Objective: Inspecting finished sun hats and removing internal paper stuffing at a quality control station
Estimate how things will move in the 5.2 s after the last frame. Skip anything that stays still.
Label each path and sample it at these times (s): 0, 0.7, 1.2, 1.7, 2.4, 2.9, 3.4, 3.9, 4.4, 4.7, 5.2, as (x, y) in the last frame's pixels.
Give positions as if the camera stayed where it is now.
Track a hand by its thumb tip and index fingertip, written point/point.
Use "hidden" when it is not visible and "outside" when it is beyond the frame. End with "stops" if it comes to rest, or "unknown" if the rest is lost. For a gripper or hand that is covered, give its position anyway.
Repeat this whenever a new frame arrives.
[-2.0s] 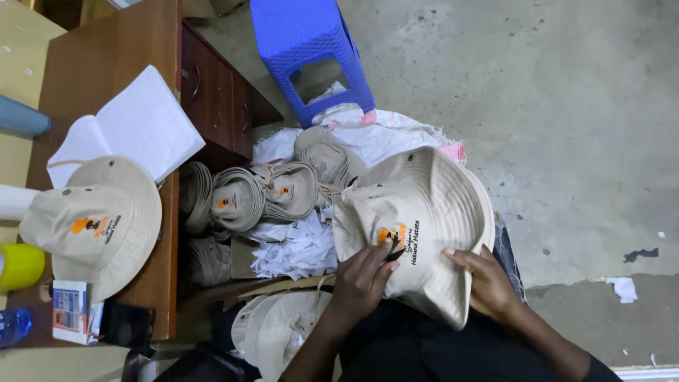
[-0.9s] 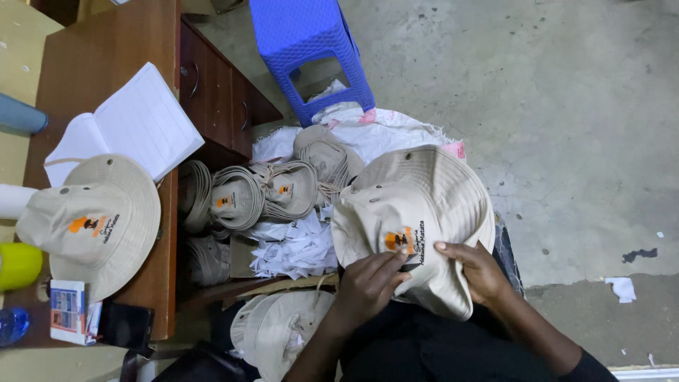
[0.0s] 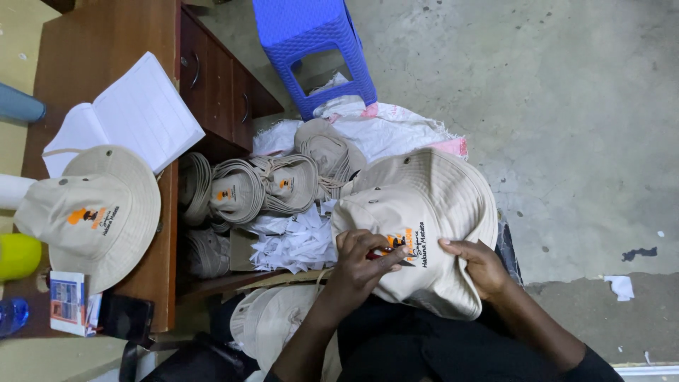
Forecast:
red and black thread snips: (388, 257) (388, 253) (387, 255) (385, 260) (383, 256) (382, 256) (383, 255) (402, 271) (405, 268) stops
left hand: (397, 263)/(406, 250) (399, 262)/(404, 249) (400, 258)/(406, 252) (399, 268)/(399, 250) (393, 261)/(394, 244) (394, 258)/(395, 246) (392, 256)/(399, 247) (406, 278)/(401, 255) (408, 277)/(401, 256) (410, 278)/(402, 256) (405, 273)/(399, 255)
right hand: (442, 245)/(421, 243) (430, 254)/(424, 231) (432, 257)/(422, 232) (431, 256)/(420, 234) (426, 259)/(416, 236) (427, 262)/(417, 238) (425, 261)/(417, 238) (427, 254)/(419, 232) (425, 256)/(419, 229) (425, 254)/(420, 229) (422, 256)/(415, 233)

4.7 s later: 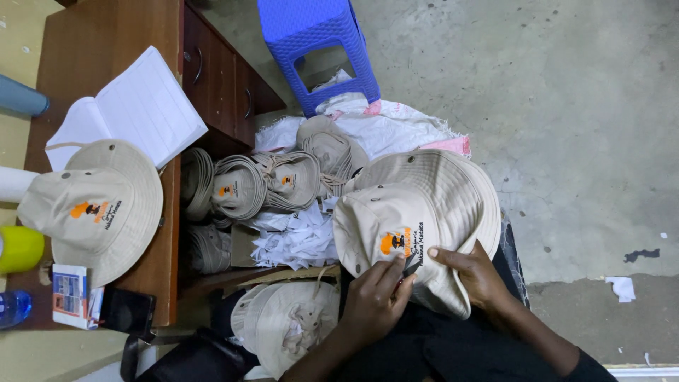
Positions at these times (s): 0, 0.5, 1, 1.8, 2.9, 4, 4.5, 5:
red and black thread snips: (408, 267) (405, 264) (407, 266) (408, 264) (399, 267) (399, 264) (381, 269) (383, 270)
left hand: (412, 276)/(405, 255) (408, 271)/(402, 254) (411, 275)/(404, 257) (414, 272)/(401, 258) (401, 276)/(393, 261) (404, 270)/(396, 254) (377, 261)/(382, 270) (394, 275)/(380, 247)
right hand: (428, 253)/(423, 227) (425, 254)/(418, 232) (426, 253)/(421, 227) (426, 255)/(412, 245) (434, 260)/(410, 257) (426, 257)/(410, 255) (425, 260)/(403, 256) (422, 262)/(409, 261)

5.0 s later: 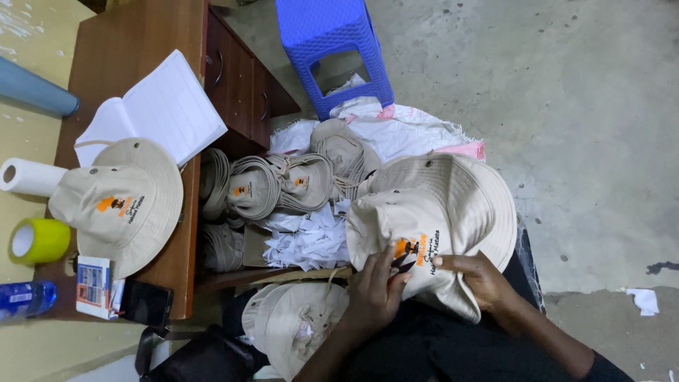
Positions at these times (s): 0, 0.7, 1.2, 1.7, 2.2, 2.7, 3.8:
red and black thread snips: (397, 268) (424, 278) (376, 266) (387, 262) (397, 258) (415, 262) (415, 263)
left hand: (408, 274)/(393, 246) (416, 265)/(421, 253) (395, 260)/(397, 263) (404, 294)/(422, 283) (414, 264)/(399, 228) (417, 271)/(416, 247) (417, 269)/(416, 252)
right hand: (435, 263)/(422, 262) (432, 269)/(424, 247) (433, 270)/(420, 245) (436, 269)/(427, 262) (444, 253)/(425, 240) (442, 268)/(427, 243) (440, 275)/(427, 250)

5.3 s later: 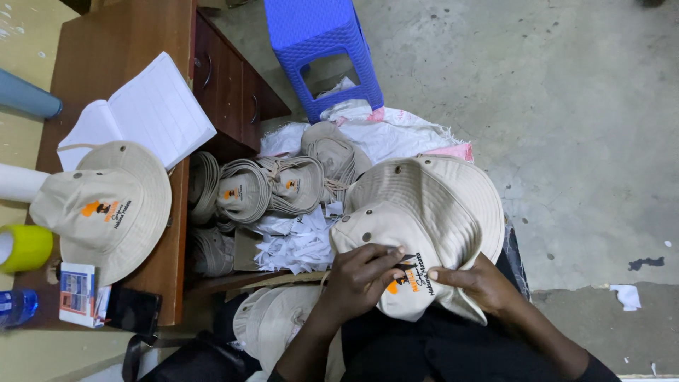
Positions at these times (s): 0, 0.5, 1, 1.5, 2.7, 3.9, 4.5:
right hand: (429, 275)/(417, 246) (425, 278)/(413, 249) (429, 274)/(418, 249) (422, 277)/(414, 258) (425, 275)/(415, 244) (433, 258)/(424, 232) (435, 257)/(423, 231)

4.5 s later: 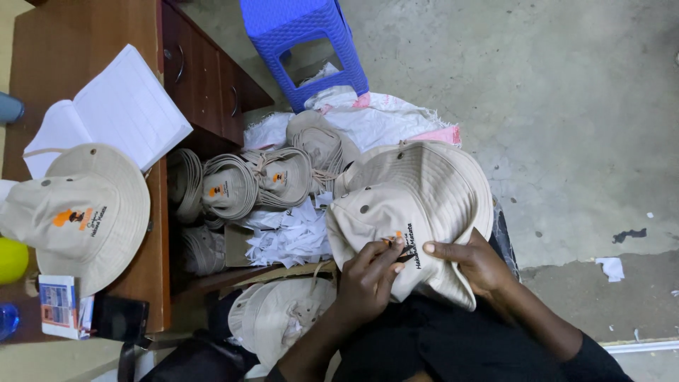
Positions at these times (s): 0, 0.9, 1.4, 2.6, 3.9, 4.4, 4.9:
beige sun hat with orange logo: (405, 222) (403, 225) (417, 201) (409, 194) (421, 203) (449, 208) (430, 208)
red and black thread snips: (401, 258) (399, 254) (404, 261) hidden hidden hidden (125, 285)
left hand: (399, 264)/(400, 240) (398, 257)/(399, 242) (407, 268)/(400, 243) (413, 311)/(438, 305) (138, 280)/(122, 278) (144, 233)/(116, 246) (168, 232)/(164, 233)
right hand: (425, 250)/(412, 223) (423, 254)/(409, 234) (429, 228)/(420, 201) (439, 236)/(412, 229) (485, 215)/(480, 207) (451, 253)/(474, 255) (442, 255)/(435, 237)

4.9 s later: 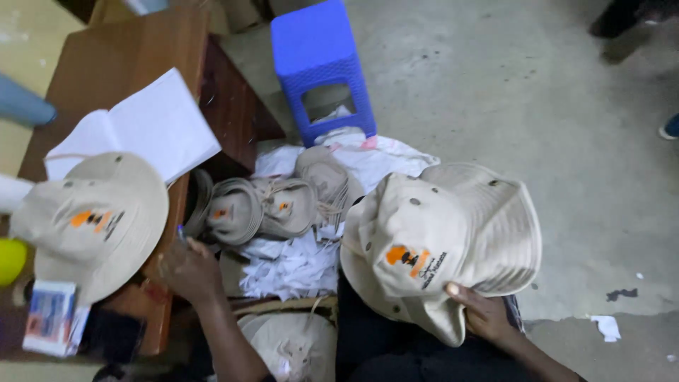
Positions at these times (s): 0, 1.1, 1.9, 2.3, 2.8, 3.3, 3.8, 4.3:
beige sun hat with orange logo: (446, 242) (425, 242) (424, 244) (425, 243) (424, 243) (424, 244) (428, 240) (430, 239)
small blue lighter: (181, 232) (367, 276) (363, 265) (367, 268) (369, 272) (357, 259) (349, 252) (349, 253)
left hand: (188, 242)/(184, 242) (362, 262)/(357, 286) (365, 258)/(359, 283) (370, 262)/(365, 285) (374, 267)/(372, 281) (354, 255)/(352, 275) (352, 249)/(347, 272) (352, 251)/(348, 270)
right hand: (455, 288)/(449, 271) (420, 294)/(414, 272) (414, 292)/(409, 268) (414, 290)/(410, 266) (414, 291)/(409, 268) (415, 295)/(410, 272) (432, 296)/(420, 287) (435, 295)/(423, 287)

